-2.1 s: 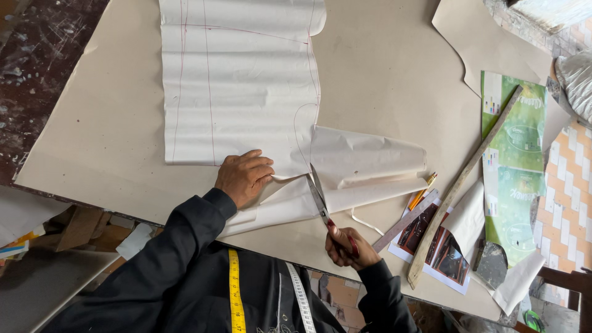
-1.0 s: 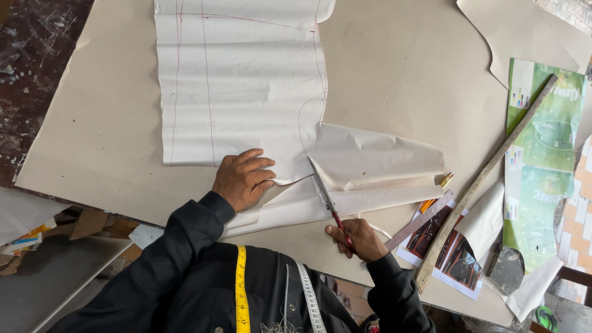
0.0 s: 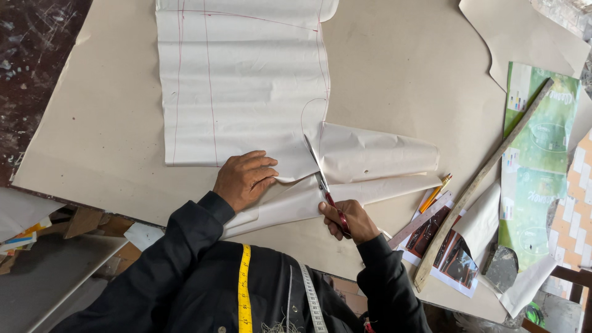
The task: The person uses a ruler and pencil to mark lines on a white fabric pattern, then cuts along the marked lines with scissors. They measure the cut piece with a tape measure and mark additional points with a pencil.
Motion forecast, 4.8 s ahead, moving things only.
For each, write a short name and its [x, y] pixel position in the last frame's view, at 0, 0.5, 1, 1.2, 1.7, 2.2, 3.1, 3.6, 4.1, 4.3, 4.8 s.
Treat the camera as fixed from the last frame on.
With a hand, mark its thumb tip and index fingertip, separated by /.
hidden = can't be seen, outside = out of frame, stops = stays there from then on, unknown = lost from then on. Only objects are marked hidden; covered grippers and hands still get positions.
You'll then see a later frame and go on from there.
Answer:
red-handled scissors: [327, 194] [319, 187] [313, 184] [310, 183] [309, 188] [316, 189] [316, 186] [328, 183] [317, 184] [314, 183] [305, 184]
large white pattern piece: [242, 76] [238, 77] [231, 77] [227, 78] [219, 79] [227, 77] [206, 83] [211, 83] [194, 84] [184, 87] [168, 98]
left hand: [274, 182]/[274, 177] [273, 182]/[273, 176] [273, 181]/[274, 177] [274, 181]/[274, 176] [277, 188]/[277, 169] [206, 176]/[213, 170] [223, 182]/[228, 179] [224, 182]/[228, 179] [232, 186]/[236, 182] [239, 189]/[243, 183] [253, 194]/[256, 186]
right hand: [321, 204]/[331, 227] [313, 194]/[318, 217] [306, 186]/[309, 209] [302, 184]/[305, 206] [297, 178]/[297, 199] [304, 174]/[301, 193] [305, 172]/[303, 181] [314, 171]/[313, 179] [307, 169]/[304, 180] [303, 167]/[301, 175] [296, 169]/[293, 173]

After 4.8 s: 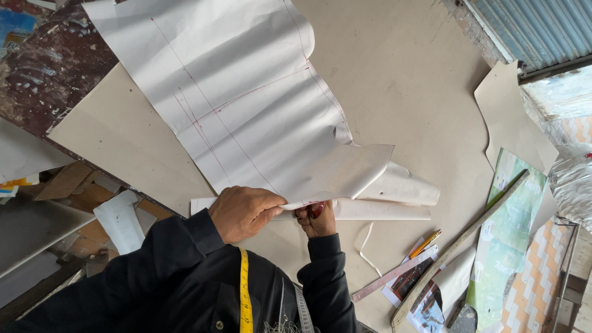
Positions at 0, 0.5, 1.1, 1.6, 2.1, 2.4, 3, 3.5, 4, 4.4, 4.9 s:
red-handled scissors: [315, 210] hidden hidden hidden hidden hidden hidden [365, 275] [349, 265] [336, 258] [332, 260]
large white pattern piece: [240, 102] [234, 107] [238, 111] [238, 111] [244, 113] [240, 106] [263, 86] [251, 75] [251, 75] [251, 75] [289, 89]
rolled white paper offcut: [388, 197] [388, 197] [388, 197] [388, 197] [388, 197] [388, 197] [388, 197] [363, 224] [84, 154] outside outside
left hand: [280, 211]/[282, 204] [305, 218]/[309, 211] [314, 217]/[320, 211] [329, 216]/[334, 211] [281, 139]/[278, 117] [282, 139]/[276, 118] [261, 111]/[282, 87] [347, 225]/[373, 193] [89, 106]/[58, 71] [65, 139]/[59, 84] [227, 168]/[248, 162]
right hand: [310, 194]/[306, 196] [311, 196]/[311, 190] [312, 197]/[308, 195] [312, 206]/[303, 207] [318, 222]/[307, 223] [320, 226]/[307, 228] [333, 218]/[319, 226] [333, 250]/[328, 262] unknown

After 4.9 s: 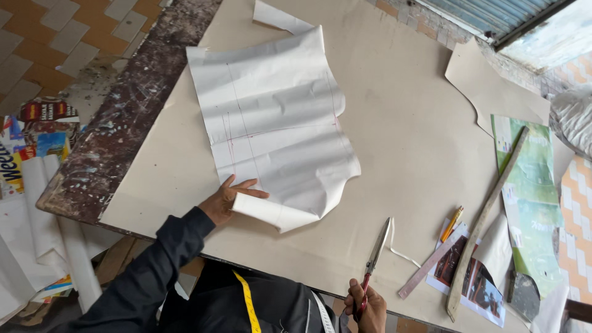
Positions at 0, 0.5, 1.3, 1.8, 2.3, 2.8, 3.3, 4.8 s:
red-handled scissors: [370, 266] [369, 259] [376, 241] [375, 243] [348, 264] [357, 239] [357, 235] [351, 209]
large white pattern piece: [274, 131] [271, 134] [287, 143] [293, 146] [295, 148] [295, 152] [293, 152] [291, 159]
left hand: [248, 212]/[265, 202] [199, 208]/[220, 190] [297, 192]/[294, 161] [306, 205]/[308, 173] [308, 206]/[308, 175] [310, 208]/[312, 180] stops
right hand: [353, 279]/[349, 294] [356, 276]/[360, 284] [309, 238]/[312, 246] [367, 268]/[375, 264] [367, 271]/[348, 295] [357, 250]/[352, 271] [353, 247]/[354, 270] [346, 218]/[345, 240]

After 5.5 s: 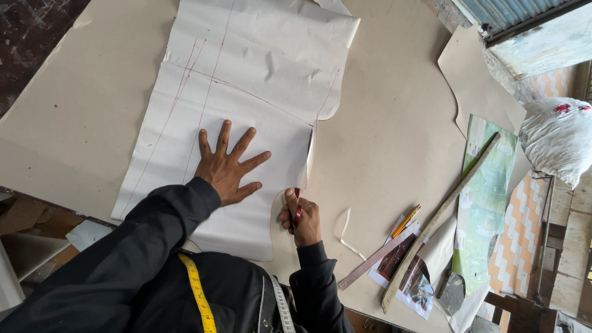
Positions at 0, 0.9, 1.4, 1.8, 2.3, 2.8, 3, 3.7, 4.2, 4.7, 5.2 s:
red-handled scissors: [297, 196] [284, 226] [284, 225] [281, 221] [278, 222] [276, 196] [276, 190] [279, 177] [274, 165] [278, 152] [280, 141]
large white pattern piece: [236, 122] [247, 113] [245, 120] [245, 119] [249, 116] [261, 116] [264, 117] [272, 128] stops
left hand: [259, 186]/[266, 154] [213, 155]/[238, 146] [266, 145]/[275, 116] [267, 148]/[275, 116] [266, 147]/[274, 118] [262, 140]/[270, 111] [262, 140]/[267, 108] [258, 113]/[272, 87] [258, 115]/[263, 78] [263, 115]/[264, 75] [266, 116]/[265, 77]
right hand: [290, 188]/[285, 212] [296, 236]/[280, 257] [287, 237]/[280, 257] [276, 235]/[274, 257] [271, 236]/[272, 257] [265, 211]/[267, 233] [265, 200]/[267, 225] [266, 188]/[268, 213] [260, 173]/[269, 204] [261, 160]/[271, 191] [265, 148]/[274, 181]

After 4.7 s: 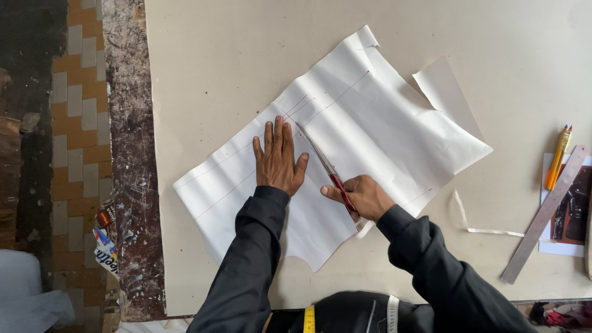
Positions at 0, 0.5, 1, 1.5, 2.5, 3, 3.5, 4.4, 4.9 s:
red-handled scissors: [334, 175] [328, 165] [319, 156] [341, 149] [338, 266] [333, 267] [334, 266] [319, 251] [320, 252]
large white pattern piece: [324, 155] [326, 155] [318, 161] [255, 206] [227, 212] hidden hidden [231, 210] [230, 211]
left hand: [306, 153]/[285, 124] [308, 152]/[287, 124] [307, 152]/[286, 125] [308, 180]/[298, 144] [283, 222]/[263, 190] unknown
right hand: [323, 192]/[352, 211] [318, 182]/[349, 201] [307, 169]/[338, 189] [329, 166]/[351, 186] [337, 285]/[356, 302] [330, 289]/[349, 307] [330, 288]/[351, 306] [313, 268]/[332, 287] [314, 270]/[335, 289]

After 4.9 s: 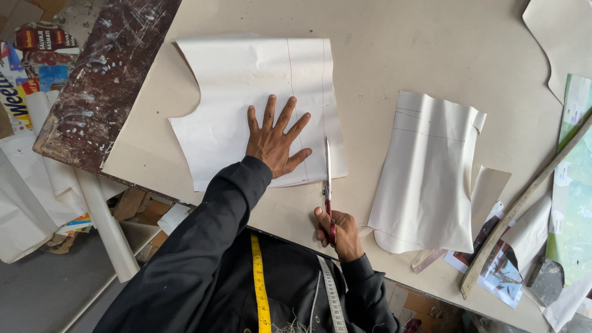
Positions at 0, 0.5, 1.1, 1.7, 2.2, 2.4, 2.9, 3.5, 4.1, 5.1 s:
red-handled scissors: [327, 196] [327, 184] [329, 197] [329, 193] [325, 182] [324, 176] [326, 174] [324, 156] [323, 135] [320, 104]
large white pattern piece: [259, 113] [259, 111] [265, 127] [267, 127] [257, 118] [257, 118] [257, 119] [255, 118] stops
left hand: [308, 151]/[307, 114] [309, 149]/[307, 114] [271, 80]/[274, 59] [266, 70]/[283, 38] [306, 115]/[306, 81] stops
right hand: [318, 207]/[320, 230] [315, 195]/[318, 218] [318, 207]/[321, 227] [319, 208]/[323, 229] [316, 194]/[318, 218] [314, 186]/[316, 211] [314, 183]/[317, 207] [314, 164]/[318, 190] [312, 141]/[326, 170] [311, 108]/[319, 140]

